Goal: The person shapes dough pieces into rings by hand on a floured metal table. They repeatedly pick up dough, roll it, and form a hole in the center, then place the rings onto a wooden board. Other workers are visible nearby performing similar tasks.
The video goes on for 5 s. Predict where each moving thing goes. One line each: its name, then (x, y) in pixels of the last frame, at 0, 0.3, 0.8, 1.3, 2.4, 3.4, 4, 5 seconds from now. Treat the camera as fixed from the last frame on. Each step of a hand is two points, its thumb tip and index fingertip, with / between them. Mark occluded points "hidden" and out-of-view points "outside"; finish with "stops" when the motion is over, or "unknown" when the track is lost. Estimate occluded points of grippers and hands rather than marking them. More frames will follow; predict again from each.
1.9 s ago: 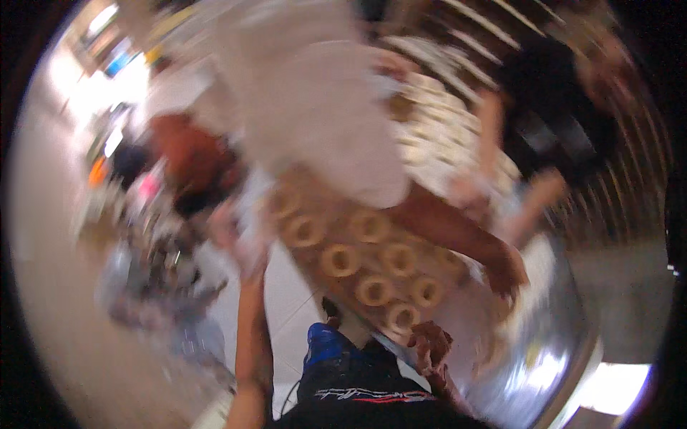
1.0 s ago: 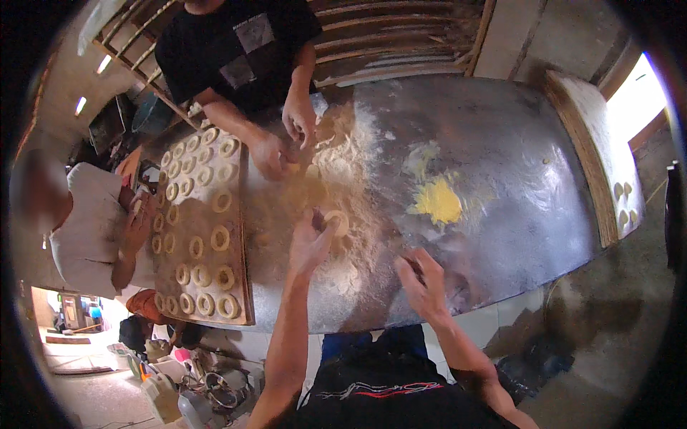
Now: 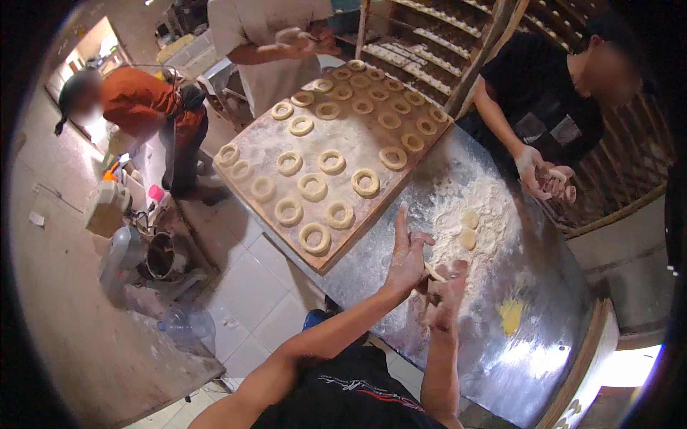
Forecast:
pale dough piece: (435, 273) (398, 281) (289, 201) (261, 183) (268, 151) hidden hidden hidden
left hand: (421, 239)/(404, 206) (374, 243)/(363, 215) (273, 178)/(262, 158) (250, 164)/(244, 144) (270, 147)/(265, 133) (428, 256)/(430, 244) (305, 248)/(299, 242) (318, 153)/(326, 144)
right hand: (433, 285)/(450, 266) (403, 279)/(406, 257) (297, 196)/(295, 186) (267, 171)/(263, 171) (371, 224)/(378, 208) (478, 344)/(479, 342) (493, 336)/(497, 334) (442, 343)/(448, 345)

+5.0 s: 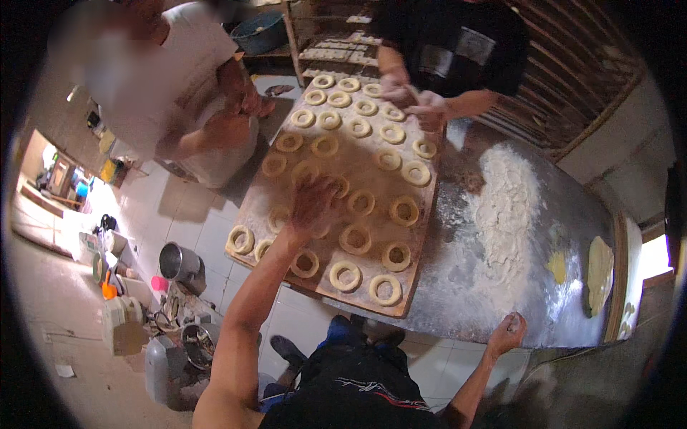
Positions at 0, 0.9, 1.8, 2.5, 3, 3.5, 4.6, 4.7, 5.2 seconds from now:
left hand: (336, 198)/(341, 185) (419, 255)/(424, 239) (293, 197)/(298, 179) (263, 204)/(254, 190) (231, 228)/(217, 220) (241, 368)/(241, 367) (319, 375)/(313, 374) (305, 360)/(297, 357) (250, 251)/(241, 239)
right hand: (513, 315)/(518, 314) (505, 316)/(510, 315) (508, 314)/(511, 313) (509, 314)/(513, 313) (500, 272)/(510, 262) (497, 256)/(506, 236) (517, 236)/(516, 230) (513, 235)/(512, 226) (274, 221)/(266, 208)

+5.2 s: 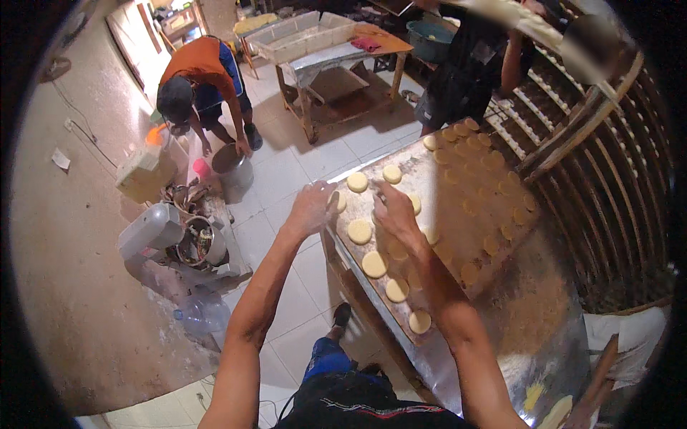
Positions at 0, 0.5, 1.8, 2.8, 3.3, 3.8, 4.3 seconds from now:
pale dough piece: (337, 201) (357, 213) (497, 348) (466, 340) (405, 277) (342, 220) (338, 206)
pale dough piece: (381, 199) (408, 226) hidden (487, 367) stops
left hand: (332, 204)/(331, 189) (362, 216)/(366, 206) (512, 343)/(518, 315) (463, 312)/(455, 282) (381, 236)/(369, 217) (328, 191)/(323, 172) (335, 203)/(330, 183)
right hand: (375, 198)/(376, 183) (416, 237)/(431, 225) (496, 349)/(518, 337) (468, 358)/(477, 331) (409, 274)/(414, 260) (340, 205)/(336, 198) (382, 168)/(395, 163)

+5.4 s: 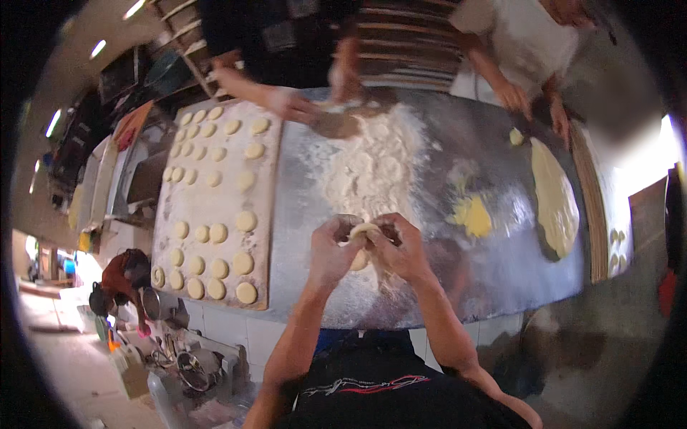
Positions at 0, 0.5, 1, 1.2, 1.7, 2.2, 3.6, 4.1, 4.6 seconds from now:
pale dough piece: (365, 231) (330, 216) (314, 236) (301, 259) (257, 272) (208, 263) (158, 247) stops
pale dough piece: (176, 280) (176, 280) (176, 280) (176, 280) (176, 280) (176, 280) (179, 276) (236, 250) (355, 217)
pale dough piece: (176, 256) (176, 256) (176, 256) (176, 256) (176, 256) (176, 256) (177, 256) (303, 251) (381, 271)
left hand: (367, 233)/(362, 224) (324, 223)/(301, 172) (276, 218)/(260, 206) (276, 241)/(245, 223) (240, 267)/(208, 257) (190, 250)/(164, 236) (179, 275)/(168, 269) (249, 244)/(241, 233) (356, 223)/(349, 217)
right hand: (376, 233)/(381, 223) (343, 216)/(343, 191) (318, 257)/(312, 219) (319, 248)/(315, 235) (268, 261)/(265, 250) (204, 239)/(213, 244) (180, 247)/(177, 237) (303, 259)/(311, 236) (390, 231)/(401, 220)

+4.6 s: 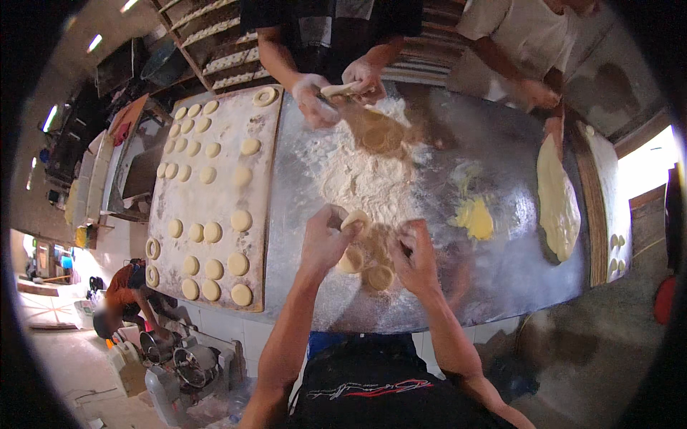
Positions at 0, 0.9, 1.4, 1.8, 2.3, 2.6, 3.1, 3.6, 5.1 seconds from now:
pale dough piece: (353, 221) (310, 223) (313, 262) (336, 278) (275, 275) (237, 280) (183, 292) (168, 279) (168, 279)
pale dough piece: (175, 227) (175, 227) (175, 227) (175, 227) (175, 227) (175, 227) (175, 227) hidden (362, 243)
left hand: (355, 227)/(347, 220) (286, 210)/(268, 190) (291, 249)/(246, 235) (303, 263)/(266, 241) (232, 259)/(215, 242) (204, 266)/(189, 254) (170, 290)/(144, 288) (141, 286)/(137, 284) (367, 248)/(352, 223)
right hand: (390, 237)/(401, 225) (310, 239)/(311, 198) (327, 251)/(326, 233) (332, 246)/(326, 247) (264, 260)/(268, 257) (227, 284)/(227, 265) (178, 293)/(178, 280) (153, 250)/(140, 241) (368, 247)/(375, 232)

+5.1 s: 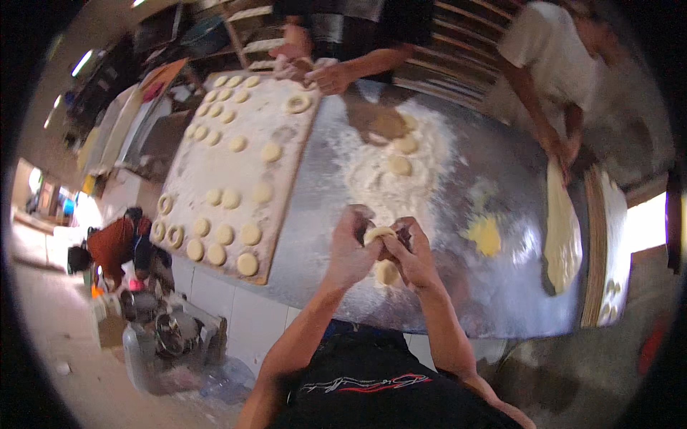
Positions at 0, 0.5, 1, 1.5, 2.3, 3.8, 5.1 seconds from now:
pale dough piece: (379, 234) (351, 215) (330, 232) (328, 245) (206, 221) (182, 209) (182, 209)
pale dough piece: (195, 249) (195, 249) (195, 249) (195, 249) (195, 249) (363, 213) (294, 235)
left hand: (383, 240)/(374, 213) (340, 219)/(328, 171) (293, 205)/(267, 187) (288, 222)/(265, 202) (186, 212)/(172, 194) (363, 212)/(352, 200) (289, 207)/(254, 184)
right hand: (384, 240)/(392, 228) (352, 218)/(360, 189) (341, 233)/(345, 208) (358, 212)/(337, 220) (206, 215)/(210, 208) (413, 238)/(428, 229) (314, 248)/(322, 206)

